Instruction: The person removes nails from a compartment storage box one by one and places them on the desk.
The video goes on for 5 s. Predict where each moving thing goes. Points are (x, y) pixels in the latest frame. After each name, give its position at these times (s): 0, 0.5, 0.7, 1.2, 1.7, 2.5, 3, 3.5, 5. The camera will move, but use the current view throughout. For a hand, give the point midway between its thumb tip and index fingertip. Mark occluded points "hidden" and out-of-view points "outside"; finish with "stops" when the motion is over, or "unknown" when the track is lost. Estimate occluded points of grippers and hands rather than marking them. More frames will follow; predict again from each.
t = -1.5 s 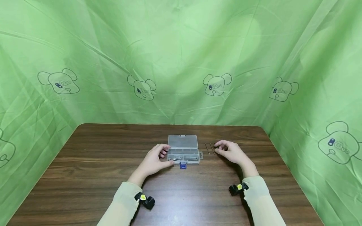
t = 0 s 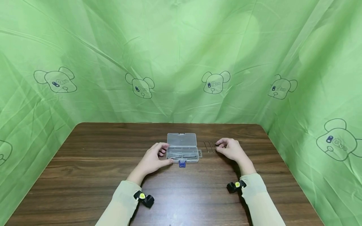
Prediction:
right hand: (216, 148) (217, 147) (216, 145) (200, 144) (179, 144) (175, 151) stops

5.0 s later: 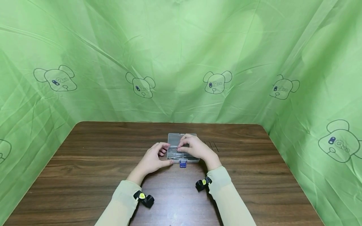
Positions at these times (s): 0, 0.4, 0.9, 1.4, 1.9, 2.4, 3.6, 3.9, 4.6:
thin metal nail: (177, 148) (178, 148) (182, 145) (200, 138) (218, 137) (220, 141) (220, 146) stops
right hand: (177, 151) (178, 149) (183, 145) (201, 141) (219, 140) (222, 143) stops

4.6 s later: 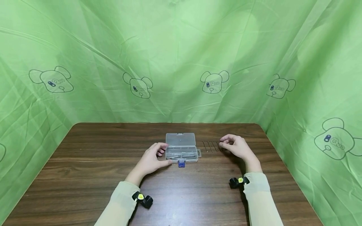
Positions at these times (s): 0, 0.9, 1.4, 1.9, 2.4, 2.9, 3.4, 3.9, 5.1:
right hand: (220, 144) (209, 140) (188, 147) (177, 146) (175, 152) stops

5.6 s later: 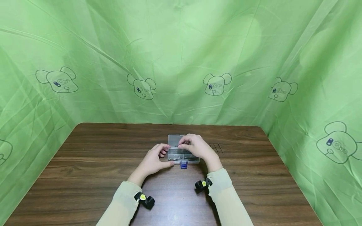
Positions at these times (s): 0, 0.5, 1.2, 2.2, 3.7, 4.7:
thin metal nail: (178, 147) (182, 141) (211, 136) (226, 147) stops
right hand: (177, 147) (182, 143) (212, 138) (227, 145) (226, 147) (221, 144)

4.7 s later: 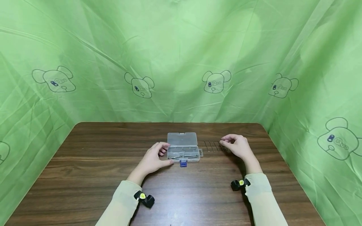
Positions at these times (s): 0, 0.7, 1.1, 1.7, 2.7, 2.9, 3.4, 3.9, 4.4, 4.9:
right hand: (221, 142) (197, 145) (189, 145) (186, 149) (188, 151) stops

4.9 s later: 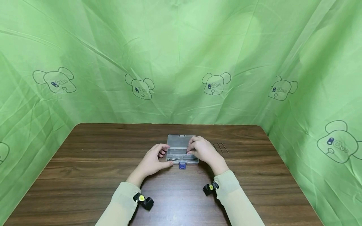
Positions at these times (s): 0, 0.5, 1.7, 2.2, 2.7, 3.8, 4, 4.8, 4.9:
thin metal nail: hidden (187, 151) (189, 147) (194, 143) (203, 136) (230, 142) (230, 145) (230, 148) (230, 148)
right hand: (186, 154) (187, 154) (189, 148) (195, 145) (205, 138) (231, 142) (231, 144) (230, 147) (230, 147)

